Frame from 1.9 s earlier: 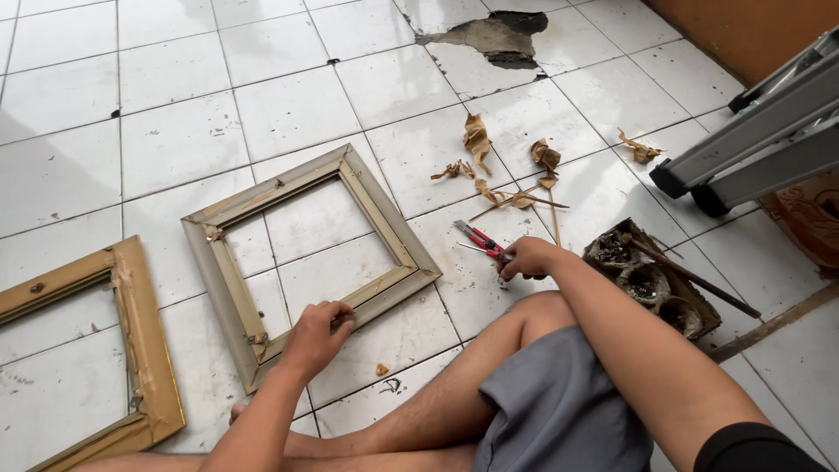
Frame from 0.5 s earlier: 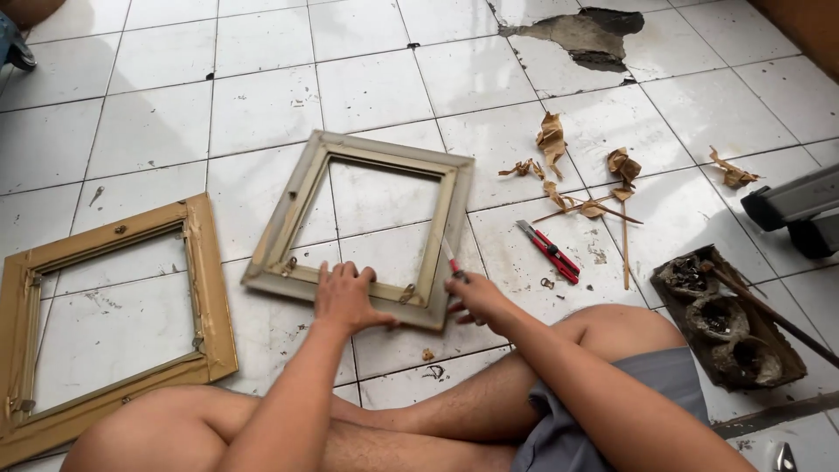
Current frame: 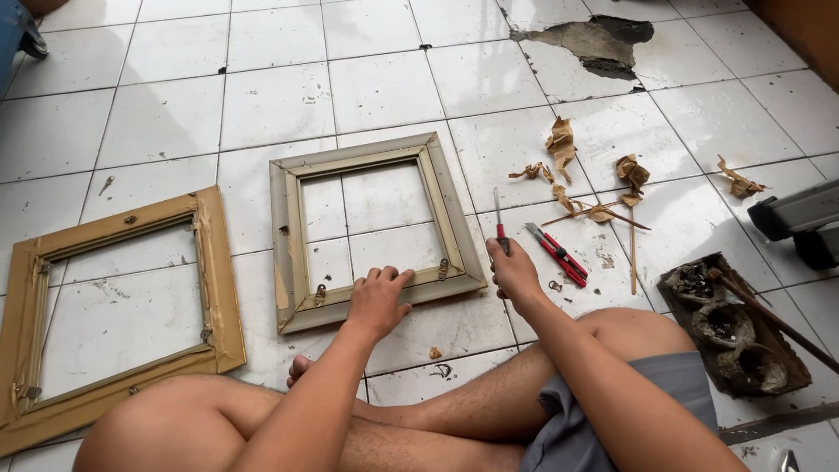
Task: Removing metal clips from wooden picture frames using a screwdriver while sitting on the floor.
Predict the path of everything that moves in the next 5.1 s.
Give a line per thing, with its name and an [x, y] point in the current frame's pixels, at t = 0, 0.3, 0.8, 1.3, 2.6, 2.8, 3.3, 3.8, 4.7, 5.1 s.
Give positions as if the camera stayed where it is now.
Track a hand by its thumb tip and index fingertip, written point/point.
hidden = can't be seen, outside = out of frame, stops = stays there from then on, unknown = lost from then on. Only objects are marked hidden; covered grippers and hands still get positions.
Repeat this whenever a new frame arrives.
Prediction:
screwdriver with red collar: [501, 232] [474, 230] [474, 260] [464, 260] [462, 258] [458, 257] [455, 253] stops
left hand: [405, 306]/[410, 274] [415, 311]/[425, 274] [424, 325]/[433, 285] [433, 326]/[437, 282] [433, 328]/[437, 283] [436, 328]/[437, 281] [435, 329]/[437, 282] [434, 329]/[436, 284] [437, 335]/[437, 285] [438, 336]/[437, 284]
right hand: [494, 241]/[491, 253] [490, 260]/[499, 239] [481, 232]/[494, 244] [463, 239]/[478, 248] [448, 254]/[466, 250] [443, 261]/[460, 250] [443, 255]/[452, 224] [448, 242]/[443, 206] [438, 234]/[447, 203] [445, 241]/[441, 189]

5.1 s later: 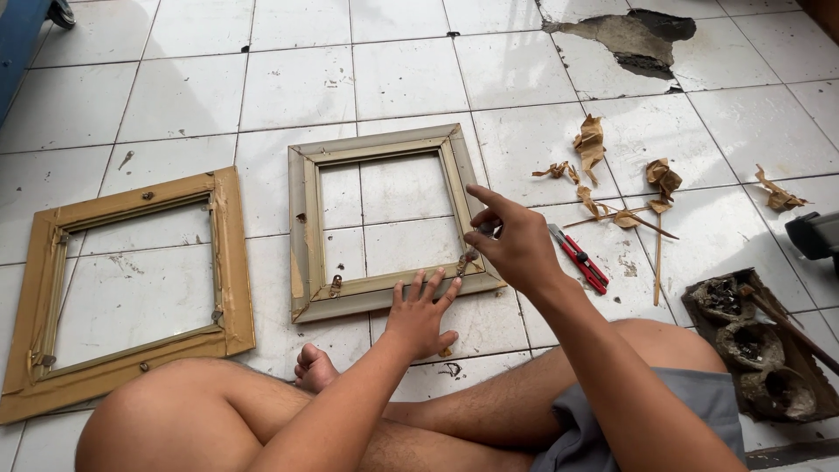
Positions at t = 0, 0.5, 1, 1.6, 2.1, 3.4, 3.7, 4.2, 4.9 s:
screwdriver with red collar: [477, 246] [478, 253] [475, 251] [479, 258] [477, 260] [487, 256] [489, 258] [490, 264] [458, 258]
right hand: [470, 239]/[470, 185] [479, 223]/[477, 203] [473, 257]/[470, 222] [481, 221]/[504, 235] [485, 264]/[487, 247] [487, 249]/[506, 224] [504, 249]/[506, 224] [508, 254]/[508, 243] [466, 274]/[468, 265]

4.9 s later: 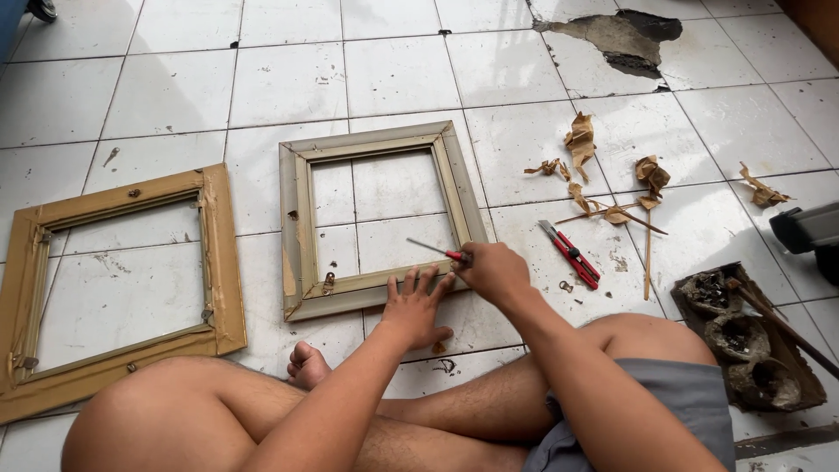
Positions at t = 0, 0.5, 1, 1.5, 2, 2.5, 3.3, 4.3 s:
screwdriver with red collar: [452, 254] [447, 249] [471, 236] [579, 253] [571, 257] [553, 252] [451, 254] [564, 248]
left hand: [449, 333]/[448, 276] [449, 334]/[446, 279] [451, 333]/[451, 276] [452, 333]/[452, 274] [455, 331]/[455, 274] [454, 331]/[455, 275] [450, 336]/[452, 277] [399, 319]/[387, 252]
right hand: [460, 270]/[462, 261] [456, 268]/[457, 255] [468, 265]/[473, 254] [591, 293]/[591, 282] [579, 291]/[580, 280] [564, 276]/[566, 265] [465, 267]/[461, 240] [561, 272]/[574, 268]

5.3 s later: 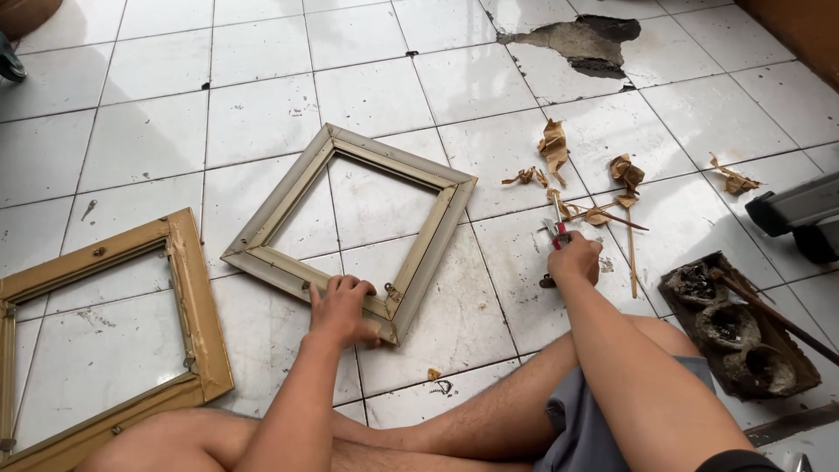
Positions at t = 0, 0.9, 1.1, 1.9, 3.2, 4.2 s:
grey wooden picture frame: [354, 226] [345, 241] stops
screwdriver with red collar: [561, 229] [471, 231] [477, 257] [442, 249] [428, 252] [431, 264]
left hand: [374, 341]/[372, 295] [413, 330]/[412, 309] [397, 330]/[395, 304] [402, 347]/[405, 302] [409, 357]/[408, 306] [406, 357]/[410, 304]
right hand: [562, 250]/[566, 238] [485, 247]/[490, 227] [479, 252]/[486, 230] [437, 241]/[447, 221] [431, 246]/[425, 238] [426, 254]/[423, 235]

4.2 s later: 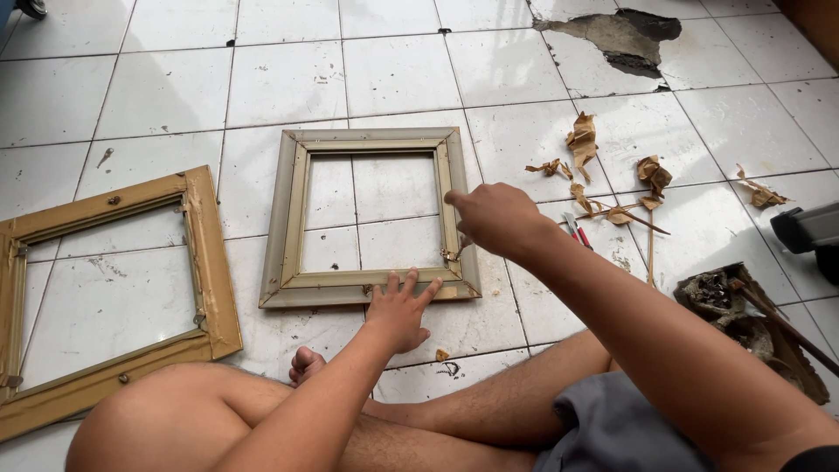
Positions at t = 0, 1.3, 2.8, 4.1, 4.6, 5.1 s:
right hand: [463, 231]/[460, 212] [474, 237]/[470, 217] [459, 220]/[482, 192] [471, 234]/[465, 227] [470, 232]/[479, 221] [465, 224]/[446, 223]

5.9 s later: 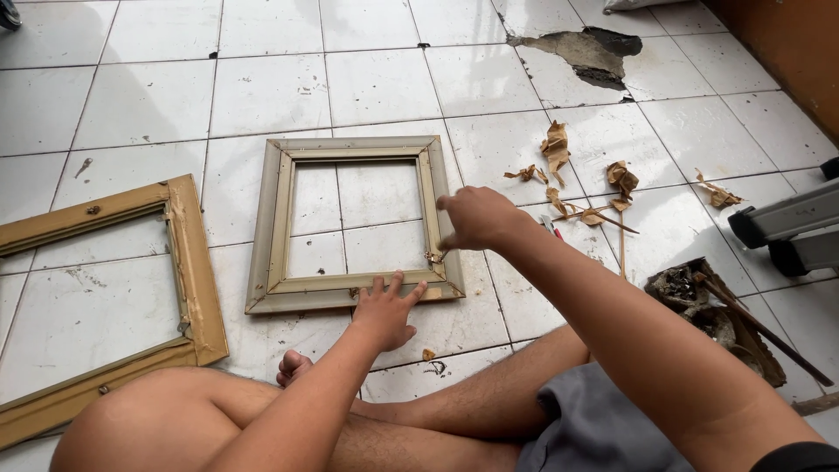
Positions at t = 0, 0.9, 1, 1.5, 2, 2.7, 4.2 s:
screwdriver with red collar: [444, 249] [451, 236] [436, 244] [456, 232] [566, 244] [567, 261] [441, 246]
right hand: [444, 249]/[445, 219] [439, 255]/[448, 250] [438, 256]/[441, 253] [450, 253]/[458, 246] [570, 272]/[574, 267] [569, 289]/[575, 289] [451, 258]/[446, 247]

